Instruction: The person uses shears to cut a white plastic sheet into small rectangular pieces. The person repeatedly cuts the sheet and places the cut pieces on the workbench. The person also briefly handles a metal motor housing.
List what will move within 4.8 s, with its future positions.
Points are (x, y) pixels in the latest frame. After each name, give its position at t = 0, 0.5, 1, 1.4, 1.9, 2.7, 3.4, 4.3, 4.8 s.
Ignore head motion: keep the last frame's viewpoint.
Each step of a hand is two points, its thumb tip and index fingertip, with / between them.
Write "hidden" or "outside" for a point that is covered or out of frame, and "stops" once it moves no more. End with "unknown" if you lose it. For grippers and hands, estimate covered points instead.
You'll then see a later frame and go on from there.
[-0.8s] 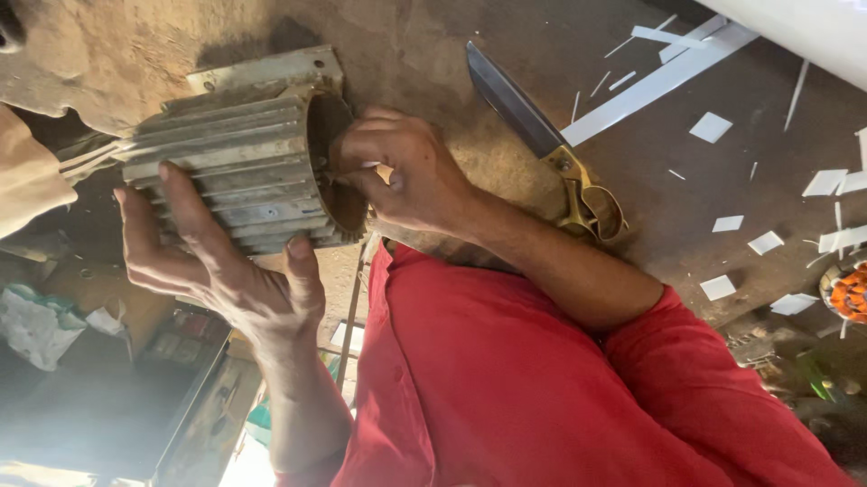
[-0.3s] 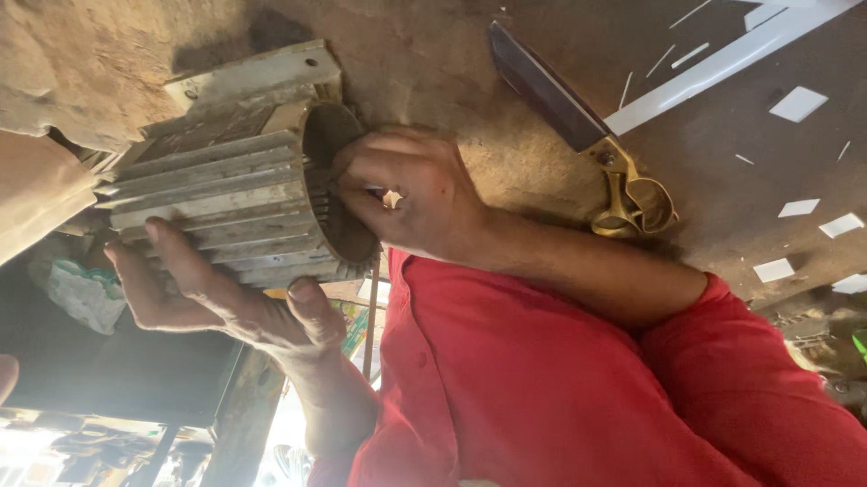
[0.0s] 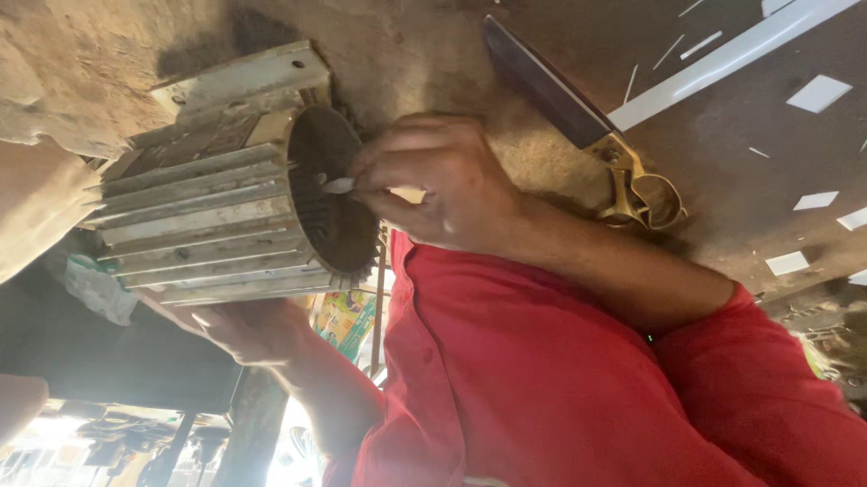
finned metal motor housing: (233, 192) (290, 185) (361, 224) (372, 192) (344, 185) (201, 150) (240, 260) stops
small folded white plastic piece: hidden hidden hidden hidden hidden hidden hidden (446, 428) (404, 290)
left hand: (239, 283)/(163, 248) (280, 295)/(256, 224) (274, 365)/(201, 254) (257, 323)/(203, 218) (233, 320)/(181, 215) (203, 243)/(213, 150) (354, 471)/(267, 480) (418, 429)/(415, 431) outside/(247, 479)
right hand: (365, 199)/(363, 190) (421, 186)/(427, 166) (462, 215)/(473, 171) (473, 215)/(490, 167) (439, 230)/(457, 166) unknown

